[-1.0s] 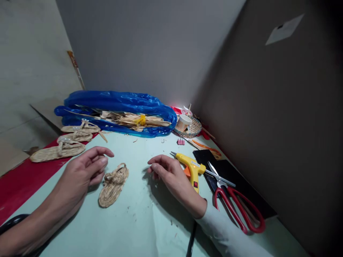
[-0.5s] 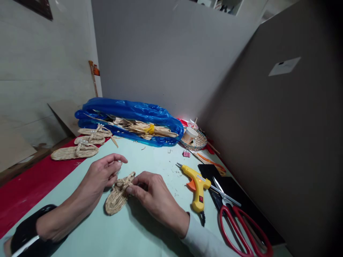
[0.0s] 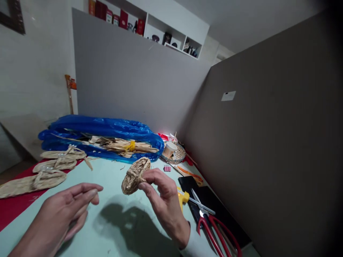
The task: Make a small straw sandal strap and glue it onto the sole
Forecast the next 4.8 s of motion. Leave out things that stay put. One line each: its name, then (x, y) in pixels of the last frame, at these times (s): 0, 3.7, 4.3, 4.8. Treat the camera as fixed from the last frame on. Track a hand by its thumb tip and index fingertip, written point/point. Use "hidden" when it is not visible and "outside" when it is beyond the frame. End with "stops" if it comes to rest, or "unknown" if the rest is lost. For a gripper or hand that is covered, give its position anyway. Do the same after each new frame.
small woven straw sandal: (136, 176) (115, 228) (115, 228) (117, 222)
left hand: (104, 188)/(99, 194) (102, 188)/(92, 207) (106, 185)/(101, 193) (124, 193)/(123, 195)
right hand: (139, 183)/(139, 190) (137, 191)/(131, 200) (133, 200)/(126, 194) (125, 199)/(121, 200)

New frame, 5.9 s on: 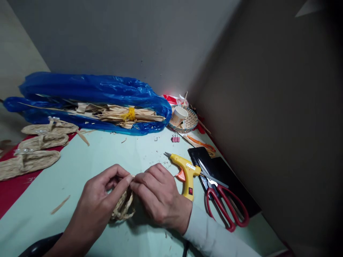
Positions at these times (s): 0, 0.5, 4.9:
small woven straw sandal: (123, 206) (127, 197) (115, 204)
red-handled scissors: (220, 196) (220, 196) (159, 209)
left hand: (131, 176)/(128, 186) (134, 172)/(133, 184) (124, 174)/(123, 175)
right hand: (137, 189)/(129, 189) (139, 179)/(133, 185) (157, 234)/(154, 209)

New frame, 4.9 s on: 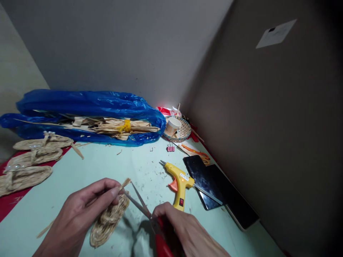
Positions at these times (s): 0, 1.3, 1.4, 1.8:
small woven straw sandal: (109, 220) (105, 229) stops
red-handled scissors: (154, 222) (223, 237) (227, 238) (223, 239)
left hand: (119, 187)/(118, 188) (122, 182)/(125, 185) (117, 181)/(120, 181) (117, 194)/(118, 202)

